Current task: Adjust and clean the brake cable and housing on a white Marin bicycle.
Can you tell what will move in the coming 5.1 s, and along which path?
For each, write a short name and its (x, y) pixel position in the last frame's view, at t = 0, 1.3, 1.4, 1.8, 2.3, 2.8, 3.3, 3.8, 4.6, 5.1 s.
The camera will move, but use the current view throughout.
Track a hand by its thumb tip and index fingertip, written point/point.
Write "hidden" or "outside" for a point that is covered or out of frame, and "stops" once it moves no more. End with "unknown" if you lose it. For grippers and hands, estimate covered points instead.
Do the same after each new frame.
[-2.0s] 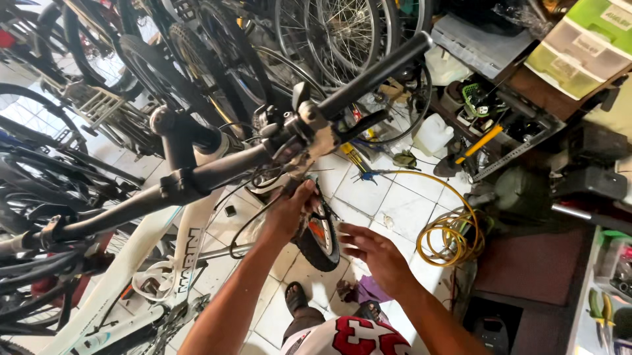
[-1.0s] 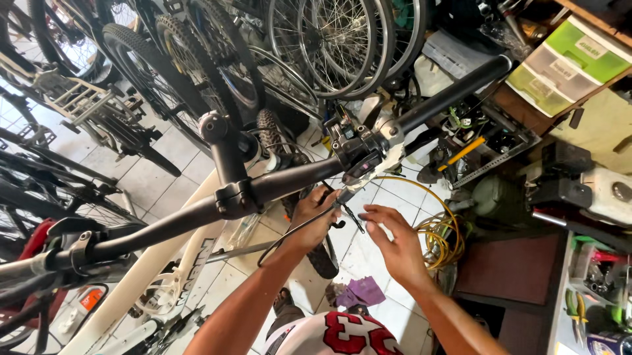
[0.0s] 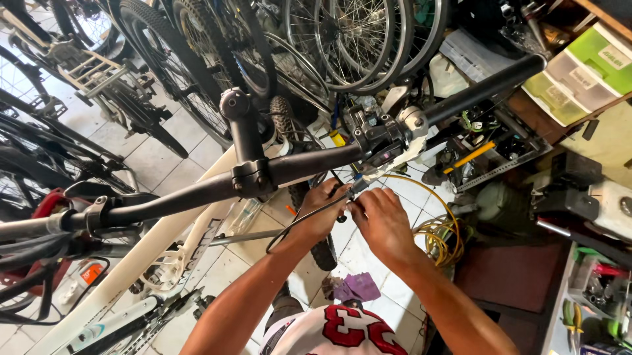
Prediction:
brake lever with black cable: (334, 204) (335, 207) (335, 207) (335, 208) (333, 209) (331, 204) (329, 206) (324, 208) (324, 254) (317, 255)
black handlebar and steering assembly of the white Marin bicycle: (253, 177) (253, 177) (253, 177) (253, 177) (253, 177) (253, 177) (253, 177) (253, 177) (263, 172) (256, 165)
left hand: (349, 186)/(347, 198) (350, 189)/(345, 207) (350, 189)/(344, 206) (350, 188)/(346, 206) (349, 186)/(344, 205) (341, 185)/(335, 197) (341, 181)/(339, 196) (336, 187)/(333, 200) (324, 271)/(326, 235) (326, 250)/(322, 248)
right hand: (348, 207)/(357, 208) (353, 210)/(355, 228) (350, 216)/(361, 228) (363, 223)/(359, 236) (361, 223)/(353, 237) (363, 240)/(360, 250) (366, 229)/(346, 238) (341, 239)/(338, 239) (332, 243)/(329, 242) (325, 235)/(327, 237)

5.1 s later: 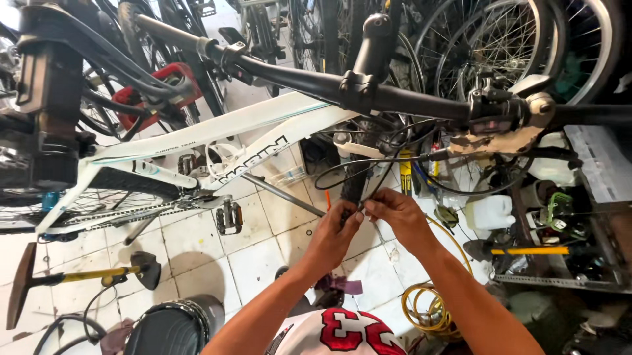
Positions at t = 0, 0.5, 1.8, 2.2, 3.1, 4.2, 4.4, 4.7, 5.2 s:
brake lever with black cable: (350, 215) (347, 213) (358, 232) (359, 230) (359, 221) (359, 220) (356, 220) (359, 218) (361, 224)
left hand: (361, 213)/(356, 213) (355, 208)/(355, 211) (377, 237)/(360, 219) (377, 236)/(361, 217) (368, 232)/(354, 224) (364, 227)/(359, 221) (369, 229)/(353, 218) (365, 225)/(351, 220) (363, 231)/(359, 223)
right hand: (367, 203)/(367, 206) (365, 199)/(367, 193) (371, 211)/(374, 206) (370, 209)/(371, 206) (367, 207)/(364, 200) stops

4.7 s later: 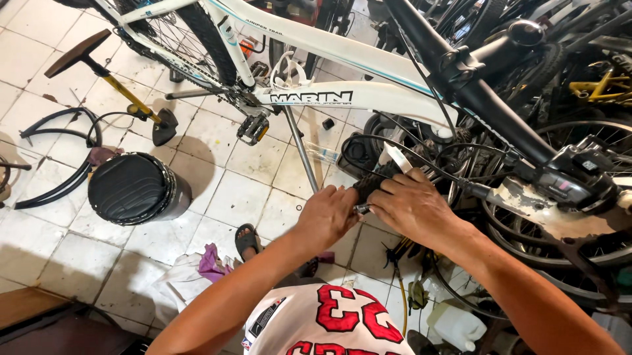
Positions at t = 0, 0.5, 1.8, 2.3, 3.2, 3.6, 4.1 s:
brake lever with black cable: (359, 209) (357, 214) (354, 205) (321, 201) (346, 186) (339, 191) (346, 204)
black handlebar and steering assembly of the white Marin bicycle: (456, 73) (456, 73) (456, 73) (456, 73) (463, 73) (466, 83) (466, 80)
left hand: (359, 221)/(351, 206) (354, 220)/(356, 212) (353, 216)/(345, 200) (345, 201)/(347, 192) (346, 204)/(347, 194) (343, 196)/(350, 197) (342, 206)/(353, 202)
right hand: (372, 206)/(375, 200) (372, 208)/(376, 200) (370, 204)/(375, 199) (363, 192)/(366, 188) (365, 193)/(370, 187) (367, 191)/(372, 190) (370, 219)/(374, 219)

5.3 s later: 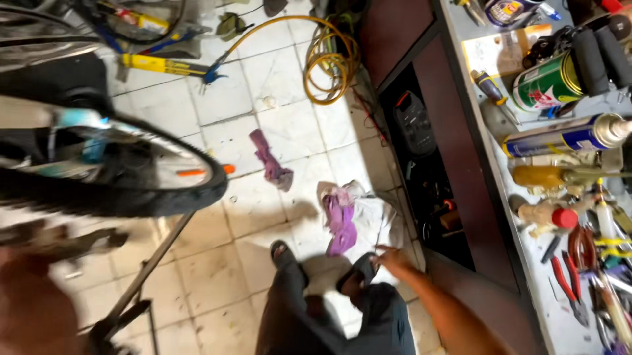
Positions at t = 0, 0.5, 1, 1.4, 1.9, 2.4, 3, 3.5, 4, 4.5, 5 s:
brake lever with black cable: (69, 242) (44, 218) (24, 200) (70, 225) (45, 244) (38, 244) (2, 270) (45, 253) (32, 262) (38, 257) (32, 262)
purple and pink rag: (340, 221) (335, 219) (337, 224) (303, 217) (84, 176) (67, 200) (62, 194) (51, 205) (90, 204) (128, 204) (97, 221)
right hand: (375, 256)/(376, 246) (341, 214)/(354, 210) (347, 216)/(349, 217) (314, 202)/(296, 178) outside/(64, 204) outside outside outside outside outside outside

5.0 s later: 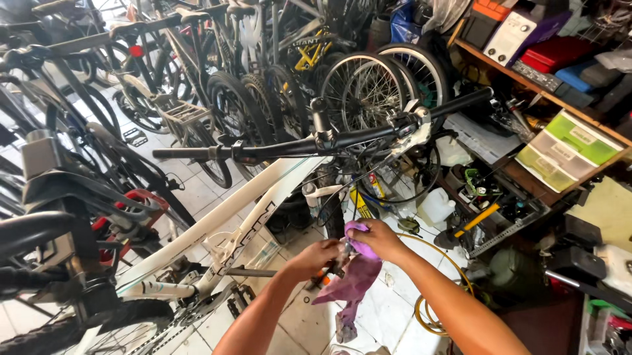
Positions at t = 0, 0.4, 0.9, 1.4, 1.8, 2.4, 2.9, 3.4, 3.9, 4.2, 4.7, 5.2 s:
brake lever with black cable: (340, 256) (347, 261) (347, 262) (350, 261) (352, 260) (348, 248) (347, 246) (360, 262) (363, 264) (358, 266) (354, 265) (350, 265)
purple and pink rag: (358, 266) (363, 267) (359, 268) (362, 266) (362, 269) (360, 263) (360, 265) (373, 265) (373, 264) (381, 252) (361, 250) (360, 250)
left hand: (343, 243)/(343, 244) (343, 248)/(348, 245) (356, 255)/(353, 249) (344, 243)/(345, 243) (358, 256)/(354, 261) (354, 253)/(344, 246) (360, 260)/(345, 249) (360, 249)/(358, 242) (371, 253)/(357, 253) (364, 252)/(354, 249) (359, 258)/(351, 248) (361, 258)/(346, 251)
right hand: (348, 234)/(352, 236) (350, 234)/(352, 233) (348, 235)/(349, 232) (352, 236)/(352, 231) (352, 236)/(354, 234) (351, 234)/(352, 233) (350, 234)/(352, 233) (361, 238)/(362, 238) (364, 235)/(366, 235) (385, 216)/(384, 231) (354, 231)/(360, 235) (351, 237)/(356, 240)

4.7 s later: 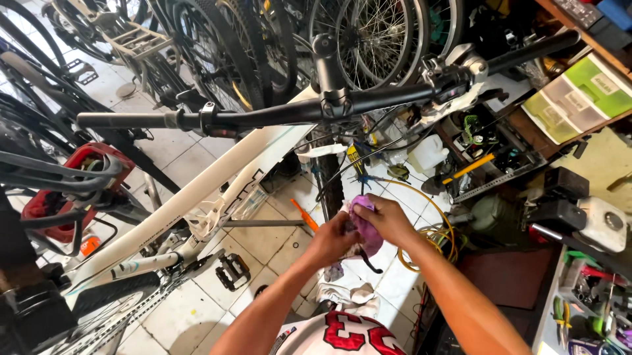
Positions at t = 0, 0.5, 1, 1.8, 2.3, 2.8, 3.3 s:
brake lever with black cable: (355, 241) (352, 241) (354, 241) (365, 241) (366, 245) (363, 244) (374, 243)
purple and pink rag: (365, 225) (363, 225) (371, 228) (376, 232) (381, 233) (392, 226) (392, 216)
left hand: (362, 233)/(353, 221) (365, 235)/(347, 224) (366, 222)/(362, 220) (377, 234)/(369, 237) (378, 229)/(374, 223) (367, 231)/(352, 228) (381, 236)/(387, 236)
right hand: (358, 205)/(364, 207) (354, 211)/(360, 214) (361, 207)/(370, 216) (365, 209)/(372, 216) (370, 209)/(375, 215) (385, 194)/(389, 195) (385, 197)/(379, 207)

